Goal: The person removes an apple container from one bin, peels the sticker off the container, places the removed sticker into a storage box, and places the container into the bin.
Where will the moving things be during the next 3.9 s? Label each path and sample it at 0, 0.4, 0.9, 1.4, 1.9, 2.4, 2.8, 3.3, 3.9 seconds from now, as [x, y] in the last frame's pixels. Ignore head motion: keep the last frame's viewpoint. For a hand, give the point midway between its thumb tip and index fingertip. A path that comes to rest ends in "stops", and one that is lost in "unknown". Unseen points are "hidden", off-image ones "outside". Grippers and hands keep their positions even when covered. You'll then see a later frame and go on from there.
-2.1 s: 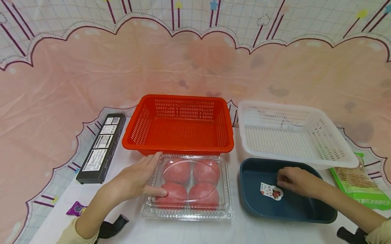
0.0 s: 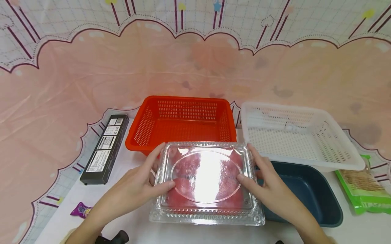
clear plastic apple container: [206, 182] [210, 169] [207, 168] [207, 166] [203, 155] [195, 126] [191, 116] [187, 122] [186, 128]
left hand: [167, 163] [161, 150] [163, 152] [163, 149] [159, 139] [156, 111] [160, 103] [157, 113] [157, 121]
right hand: [238, 159] [251, 150] [246, 153] [244, 151] [239, 139] [223, 115] [214, 110] [205, 118] [204, 128]

